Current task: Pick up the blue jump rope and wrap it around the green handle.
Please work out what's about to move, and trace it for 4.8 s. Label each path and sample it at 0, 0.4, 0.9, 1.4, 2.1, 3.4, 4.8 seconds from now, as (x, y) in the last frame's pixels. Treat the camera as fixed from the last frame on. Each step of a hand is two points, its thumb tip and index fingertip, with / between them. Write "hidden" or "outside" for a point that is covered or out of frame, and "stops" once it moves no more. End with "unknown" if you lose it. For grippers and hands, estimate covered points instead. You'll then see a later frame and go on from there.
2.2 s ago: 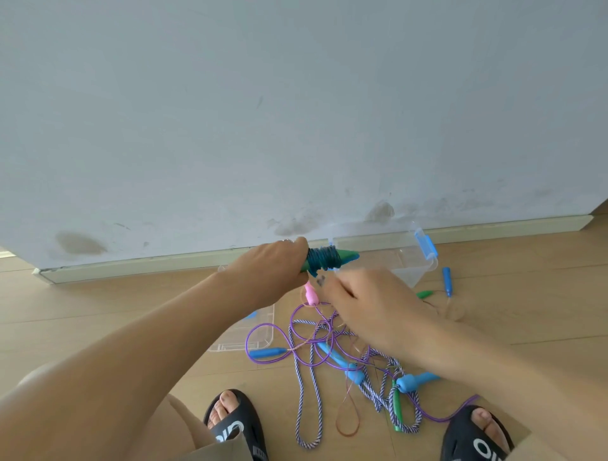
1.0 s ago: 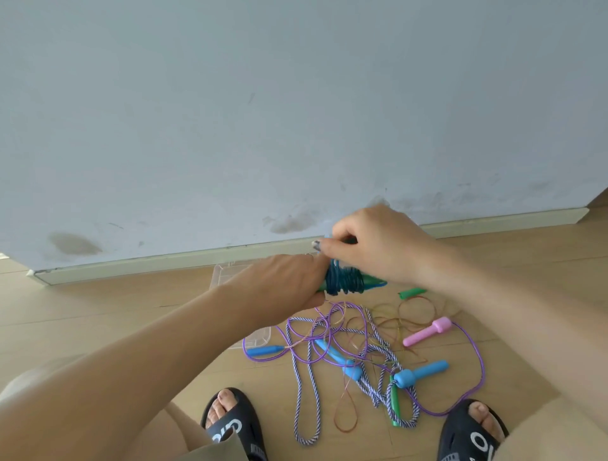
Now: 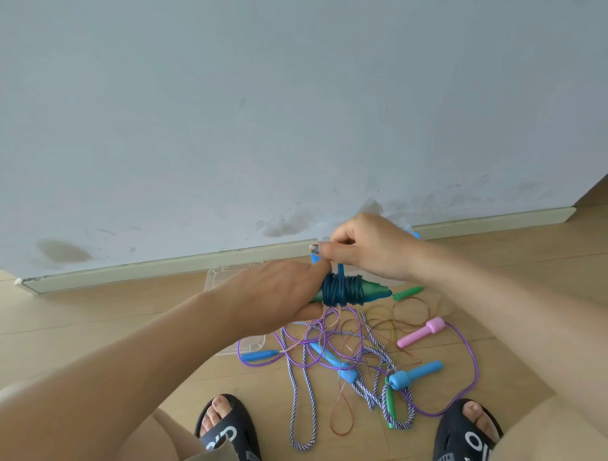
blue jump rope with green handles: (341, 290) (314, 234) (332, 281) (324, 277) (328, 251) (315, 257) (310, 251)
left hand: (324, 299)/(319, 276) (301, 255)/(289, 259) (310, 293)/(308, 280) (337, 299)/(320, 271) (315, 225)/(320, 229) (312, 231)/(325, 246) (304, 216)/(321, 246)
right hand: (311, 247)/(348, 266) (333, 249)/(345, 287) (316, 243)/(350, 259) (323, 242)/(339, 265) (313, 224)/(301, 246) (345, 227)/(337, 231) (345, 244)/(331, 247)

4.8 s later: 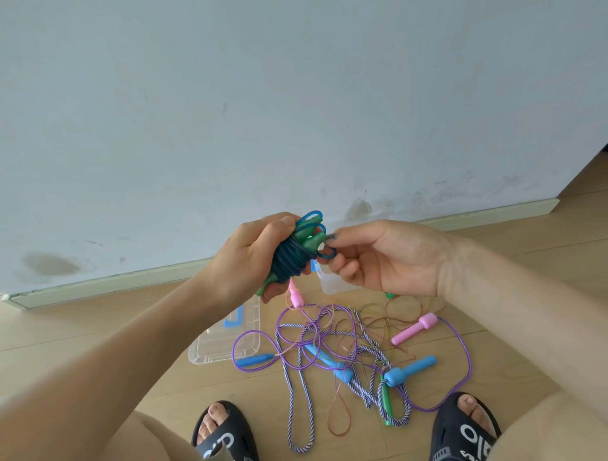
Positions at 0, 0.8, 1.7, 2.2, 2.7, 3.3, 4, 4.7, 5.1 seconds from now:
blue jump rope with green handles: (294, 254) (302, 256) (304, 255) (300, 255) (308, 248) (305, 257) (316, 242) stops
left hand: (287, 219)/(305, 249) (294, 229)/(300, 251) (293, 230)/(292, 250) (290, 230)/(289, 252) (293, 225)/(295, 247) (297, 230)/(301, 253) (300, 223)/(300, 245) stops
right hand: (327, 245)/(315, 249) (326, 242)/(330, 235) (326, 236)/(320, 235) (322, 238)/(316, 245) (329, 232)/(323, 227) (333, 230)/(325, 232) (333, 226)/(327, 224) (327, 222)/(330, 212) (327, 225)/(340, 212)

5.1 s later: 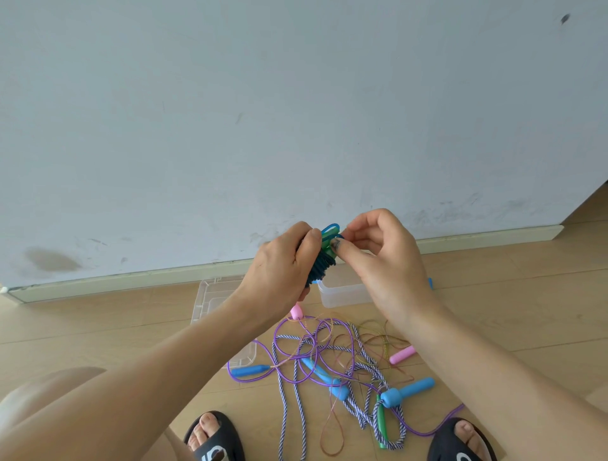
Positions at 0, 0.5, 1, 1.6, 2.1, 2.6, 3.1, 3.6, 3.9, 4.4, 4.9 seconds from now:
blue jump rope with green handles: (324, 256) (335, 248) (343, 243) (338, 246) (335, 244) (342, 241) (334, 241) (336, 240) (333, 245) (371, 261) (373, 245)
left hand: (309, 234)/(308, 256) (327, 238)/(319, 250) (337, 238)/(320, 246) (324, 232)/(331, 245) (318, 231)/(328, 244) (330, 234)/(335, 240) (320, 224)/(323, 246) (323, 221)/(325, 239) (318, 223)/(320, 245) (352, 230)/(348, 244) (353, 213)/(347, 233)
right hand: (335, 243)/(349, 231) (341, 247)/(345, 241) (342, 249)/(351, 241) (340, 239)/(348, 233) (343, 232)/(356, 221) (350, 241)/(361, 227) (342, 236)/(343, 222) (350, 232)/(347, 219) (349, 234)/(347, 226) (375, 239)/(383, 226) (385, 214)/(377, 220)

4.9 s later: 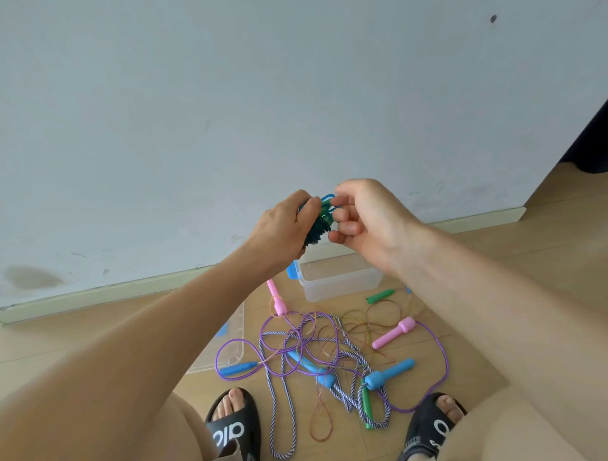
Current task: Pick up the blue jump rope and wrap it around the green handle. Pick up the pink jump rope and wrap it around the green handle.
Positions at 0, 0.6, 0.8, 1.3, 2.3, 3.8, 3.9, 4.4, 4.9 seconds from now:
blue jump rope with green handles: (320, 222) (315, 238) (312, 245) (306, 274) (314, 271) stops
pink jump rope with green handles: (351, 346) (351, 346) (351, 346) (351, 346) (347, 345) (320, 248) (325, 241) (323, 240) (327, 251)
left hand: (312, 201)/(309, 220) (310, 233)/(315, 239) (302, 235)/(303, 246) (292, 245)/(296, 243) (314, 349)/(319, 335) (307, 236)/(325, 218) (304, 232)/(323, 213) (250, 201)/(257, 200) (295, 230)/(289, 245)
right hand: (338, 199)/(332, 205) (318, 229)/(314, 234) (317, 238)/(314, 241) (313, 265)/(310, 271) (354, 350)/(346, 330) (323, 300)/(334, 261) (304, 290)/(310, 230) (326, 248)/(330, 261) (304, 228)/(294, 224)

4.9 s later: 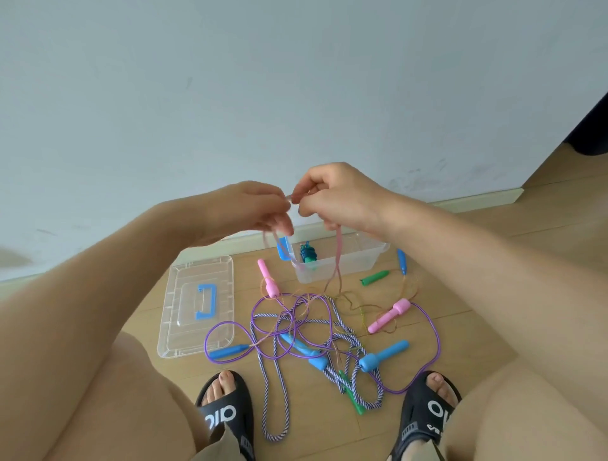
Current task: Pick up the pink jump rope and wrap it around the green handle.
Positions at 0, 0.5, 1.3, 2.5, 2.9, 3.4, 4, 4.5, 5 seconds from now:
pink jump rope with green handles: (328, 233) (327, 237) (335, 214) (314, 222) (307, 211) (292, 211) (300, 226) (296, 190) (298, 193)
left hand: (294, 209)/(287, 226) (295, 236)/(302, 202) (295, 191)/(291, 206) (278, 194)/(280, 205) (269, 196)/(286, 205) (252, 217)/(248, 233) (290, 191)/(303, 206) (255, 186)/(244, 204) (239, 197)/(253, 212)
right hand: (304, 207)/(293, 203) (291, 205)/(299, 212) (301, 184)/(307, 192) (309, 190)/(317, 195) (304, 199)/(313, 204) (313, 204)/(321, 208) (304, 197)/(311, 201) (317, 192)/(329, 198) (314, 190)/(324, 202)

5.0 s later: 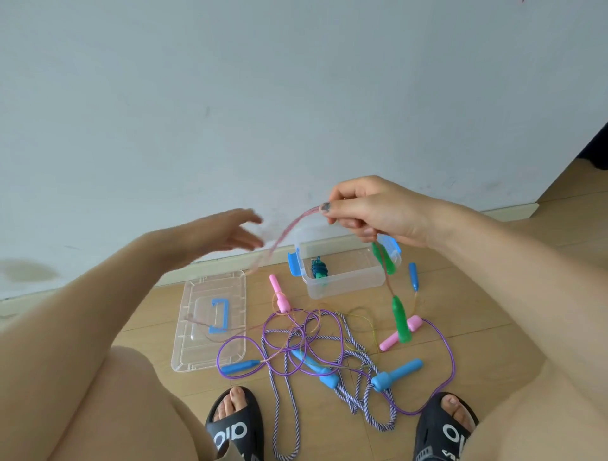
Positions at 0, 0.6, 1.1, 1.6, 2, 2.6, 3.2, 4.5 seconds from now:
pink jump rope with green handles: (309, 214) (303, 221) (302, 214) (300, 217) (300, 214) (304, 220) (308, 216) (308, 232)
left hand: (253, 217)/(266, 231) (278, 206)/(270, 227) (284, 207)/(283, 235) (251, 221)/(228, 232) (251, 229)/(237, 242) (267, 216)/(261, 232) (257, 228)/(261, 225) (234, 214)/(234, 225)
right hand: (323, 211)/(334, 223) (317, 218)/(325, 235) (321, 213)/(323, 228) (327, 218)/(331, 231) (329, 213)/(329, 225) (332, 225)/(324, 237) (339, 217)/(331, 227) (340, 247)/(324, 248)

